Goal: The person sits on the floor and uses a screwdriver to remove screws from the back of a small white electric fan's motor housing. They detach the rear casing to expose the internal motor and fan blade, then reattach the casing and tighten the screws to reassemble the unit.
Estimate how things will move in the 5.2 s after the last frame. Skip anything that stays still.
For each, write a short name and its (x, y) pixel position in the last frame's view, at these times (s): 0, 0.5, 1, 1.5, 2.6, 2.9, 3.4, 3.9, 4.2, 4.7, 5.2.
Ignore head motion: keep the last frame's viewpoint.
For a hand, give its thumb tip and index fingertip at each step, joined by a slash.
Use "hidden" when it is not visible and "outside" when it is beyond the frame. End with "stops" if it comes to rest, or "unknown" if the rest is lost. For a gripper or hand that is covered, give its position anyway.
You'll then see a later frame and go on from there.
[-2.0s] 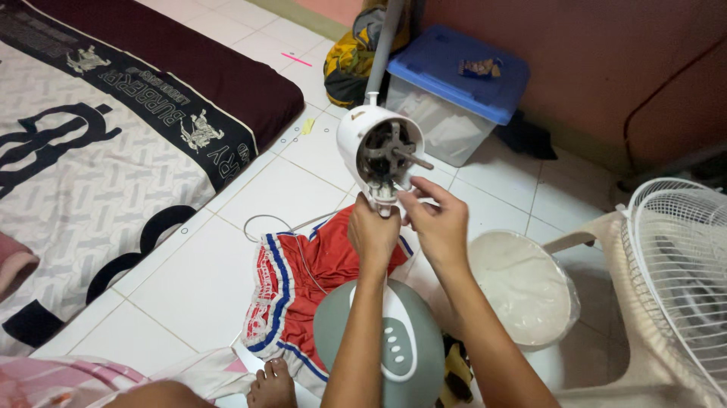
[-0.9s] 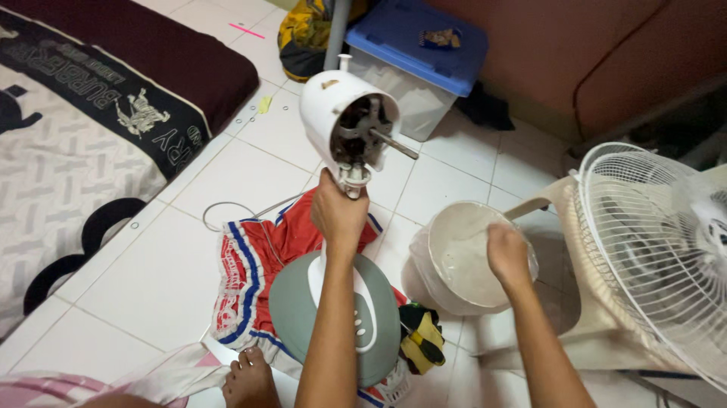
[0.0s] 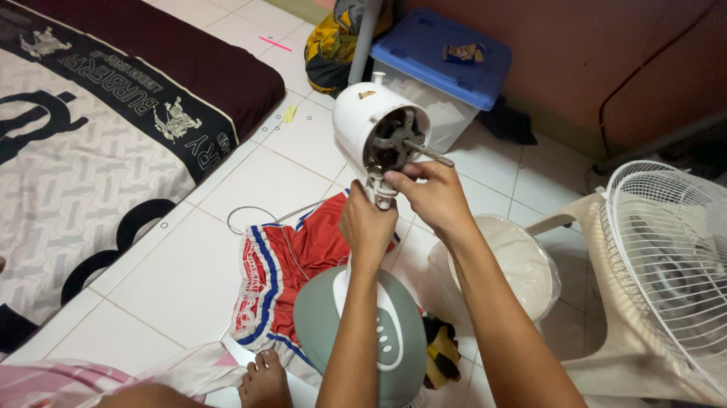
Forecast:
white electric fan body with gray-green base: (381, 176) (383, 176) (380, 174) (395, 175) (401, 185) stops
left hand: (392, 198)/(367, 192) (396, 201)/(381, 188) (394, 198)/(372, 184) (407, 199)/(380, 188) (409, 213)/(380, 190) (409, 208)/(378, 187) (413, 206)/(383, 185) (419, 209)/(386, 188) (421, 205)/(391, 191) (415, 203)/(381, 189) (413, 208)/(379, 188)
right hand: (387, 176)/(394, 179) (397, 169)/(394, 179) (485, 257)/(493, 267) (446, 200)/(449, 199) (429, 179)/(432, 188) (428, 174)/(430, 183) (431, 171)/(428, 174) (436, 175)/(425, 176) (445, 178)/(436, 175) (426, 169)/(431, 167) (442, 168)/(438, 173)

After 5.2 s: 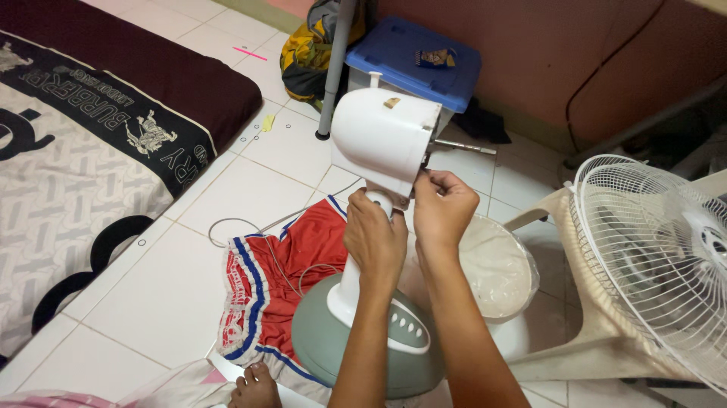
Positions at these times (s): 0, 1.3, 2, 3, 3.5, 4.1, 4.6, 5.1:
white electric fan body with gray-green base: (383, 185) (352, 175) (380, 198) (361, 227) (342, 271) (377, 240) (374, 253) (370, 270)
left hand: (395, 211)/(362, 192) (379, 192)/(364, 173) (395, 218)/(385, 201) (356, 235)/(348, 217) (347, 222)/(344, 193) (352, 244)/(370, 231) (355, 279)/(378, 244) (358, 286)/(364, 241)
right hand: (421, 170)/(418, 174) (459, 268)/(473, 273) (449, 139)/(394, 130) (432, 194)/(417, 149) (362, 302)/(423, 235) (355, 247)/(455, 225) (345, 244)/(435, 228) (399, 237)/(412, 207)

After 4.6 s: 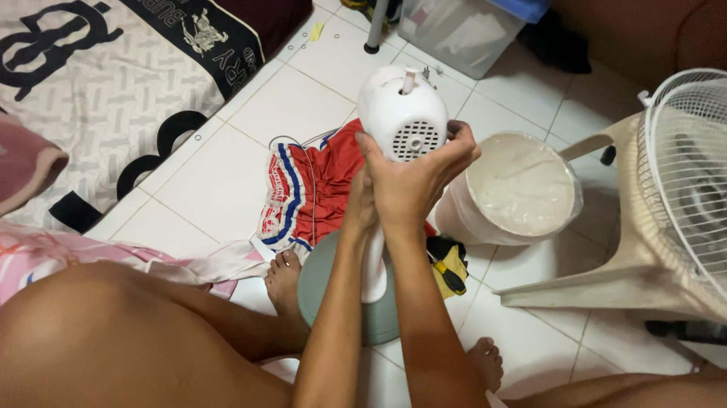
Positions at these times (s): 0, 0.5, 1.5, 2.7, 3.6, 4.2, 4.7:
white electric fan body with gray-green base: (392, 153) (386, 170) (375, 175) (384, 188) stops
left hand: (368, 175)/(401, 153) (370, 181)/(387, 149) (370, 186)/(384, 172) (345, 105)/(371, 106) (337, 96)/(372, 92) stops
right hand: (361, 137)/(458, 126) (417, 130)/(437, 102) (401, 132)/(406, 75) (416, 133)/(410, 82) (409, 136)/(393, 77) (413, 131)/(399, 72) (417, 134)/(401, 73)

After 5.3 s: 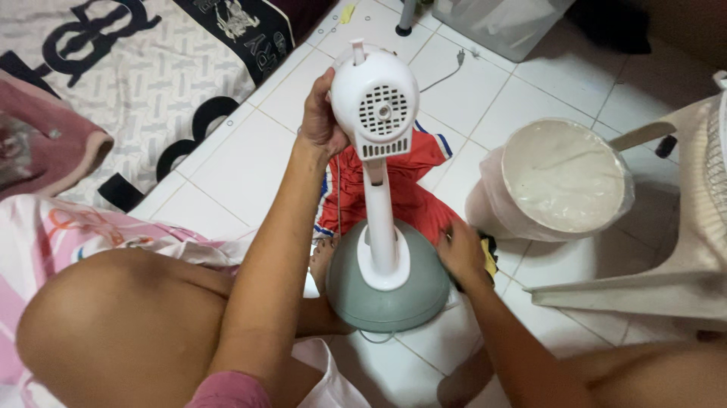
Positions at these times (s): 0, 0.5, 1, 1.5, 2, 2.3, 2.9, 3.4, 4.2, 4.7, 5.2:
white electric fan body with gray-green base: (376, 173) (372, 180) (382, 187) (391, 194) (395, 195) (394, 197) (398, 206) (408, 214) (421, 223) (427, 227) (432, 229)
yellow and black screwdriver: (468, 261) (469, 261) (500, 273) (461, 249) (471, 247) (476, 252) (489, 240) (519, 255) (563, 272) (584, 289) (594, 288)
left hand: (329, 70)/(350, 81) (322, 79)/(363, 71) (342, 77)/(373, 71) (357, 85)/(391, 86) (363, 89)/(397, 93) (364, 90)/(398, 92) (376, 98)/(407, 98) (396, 112)/(419, 108) (424, 132)/(440, 132) (432, 140)/(445, 140) (435, 146)/(446, 146)
right hand: (442, 234)/(450, 232) (467, 276)/(481, 262) (504, 284)/(509, 276) (466, 247)/(475, 235) (479, 252)/(486, 233) (480, 255)/(484, 234) (490, 258)/(525, 267) (528, 257)/(534, 261) (572, 280)/(572, 287) (573, 301)/(605, 286) (584, 290)/(595, 288)

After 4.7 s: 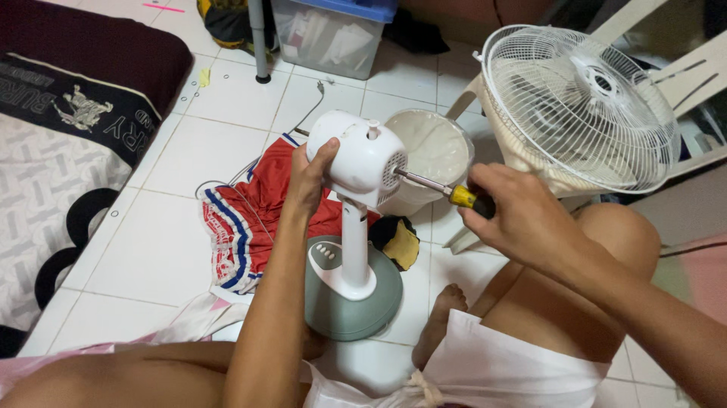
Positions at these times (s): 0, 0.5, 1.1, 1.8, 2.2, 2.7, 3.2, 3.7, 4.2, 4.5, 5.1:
yellow and black screwdriver: (459, 196) (465, 199) (463, 202) (471, 205) (474, 202) (472, 203) (468, 207) (464, 203) (479, 217) (481, 217) (468, 211)
left hand: (332, 142)/(342, 142) (336, 146)/(345, 146) (339, 152)/(346, 148) (344, 150)/(350, 153) stops
right hand: (462, 213)/(475, 194) (468, 206)/(476, 204) (473, 212)/(477, 211) (476, 220)/(485, 215) (470, 208)/(483, 198) (475, 214)/(484, 212) (468, 218)/(477, 209) (466, 210)/(478, 210) (467, 208)/(465, 229) (470, 210)/(463, 213) (465, 221)/(472, 221)

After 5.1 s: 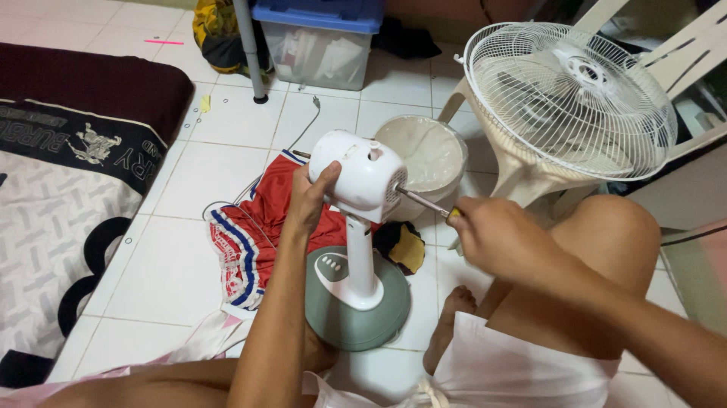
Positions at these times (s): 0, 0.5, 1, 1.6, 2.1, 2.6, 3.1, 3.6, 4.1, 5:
white electric fan body with gray-green base: (358, 227) (356, 226) (355, 236) (352, 237) (355, 236) (366, 210) (337, 171) (229, 153) (159, 174) (271, 190)
yellow and black screwdriver: (454, 214) (454, 213) (460, 211) (474, 220) (411, 254) (391, 223) (368, 172) (428, 207) (291, 188) (262, 113)
left hand: (334, 166)/(340, 169) (331, 163)/(339, 165) (336, 165)/(344, 163) (343, 161)/(352, 158) (349, 164)/(354, 159) (308, 189)/(317, 167) (354, 180)/(356, 160) (244, 142)/(224, 127) (177, 161)/(153, 145) (288, 184)/(280, 178)
right hand: (452, 224)/(460, 224) (455, 224)/(465, 215) (447, 215)/(468, 216) (469, 190)/(467, 226) (382, 253)/(396, 237) (363, 226)/(377, 213) (350, 188)/(341, 166) (410, 197)/(416, 197) (300, 165)/(297, 170) (252, 128)/(252, 126)

